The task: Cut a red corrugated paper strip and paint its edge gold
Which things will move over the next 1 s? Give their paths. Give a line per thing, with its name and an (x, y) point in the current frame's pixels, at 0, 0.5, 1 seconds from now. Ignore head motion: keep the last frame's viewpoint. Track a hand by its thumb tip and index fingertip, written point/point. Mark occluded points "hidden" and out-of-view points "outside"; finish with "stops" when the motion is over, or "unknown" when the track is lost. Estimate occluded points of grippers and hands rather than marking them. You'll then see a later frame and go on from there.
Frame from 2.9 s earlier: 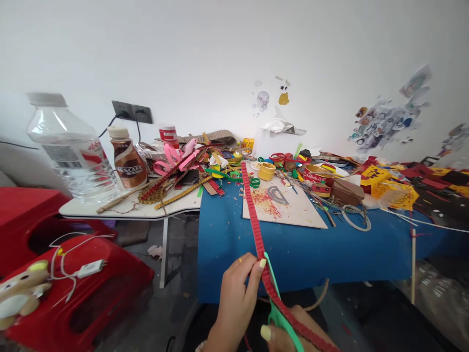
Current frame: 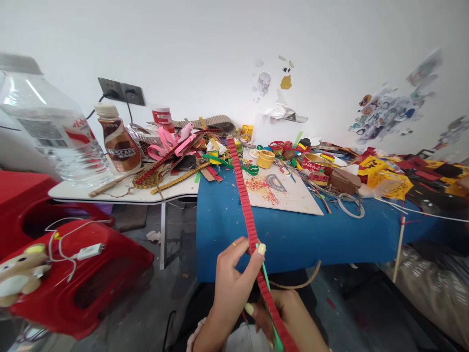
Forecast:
left hand: (262, 244)/(263, 262) (261, 244)/(261, 269) (254, 239)/(252, 260)
right hand: (241, 307)/(259, 330) (237, 310)/(261, 336) (242, 312)/(263, 342)

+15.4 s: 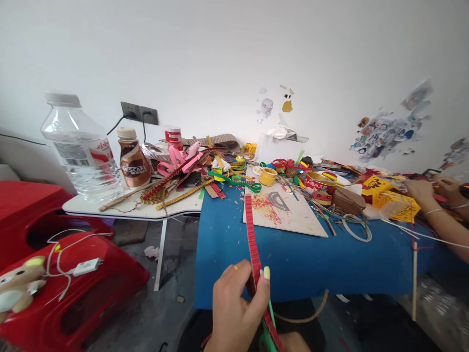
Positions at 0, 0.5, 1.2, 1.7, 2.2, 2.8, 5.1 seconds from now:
red corrugated paper strip: (257, 272) (268, 286) (269, 287) (263, 288) (266, 286) (267, 291) (266, 291)

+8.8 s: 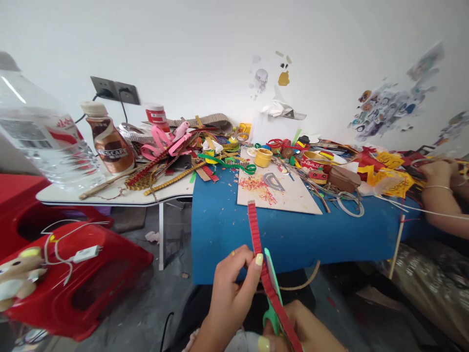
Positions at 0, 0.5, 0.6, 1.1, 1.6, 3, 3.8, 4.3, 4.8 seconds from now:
red corrugated paper strip: (265, 278) (265, 275) (260, 279) (259, 283) (261, 274) (262, 290) (273, 289) (273, 288) (263, 284)
left hand: (258, 256)/(253, 283) (256, 252)/(259, 270) (260, 255)/(265, 259) (255, 254)/(269, 268) (248, 243)/(248, 265) (255, 252)/(266, 272) (261, 248)/(257, 275) (258, 248)/(259, 267) (260, 248)/(255, 274)

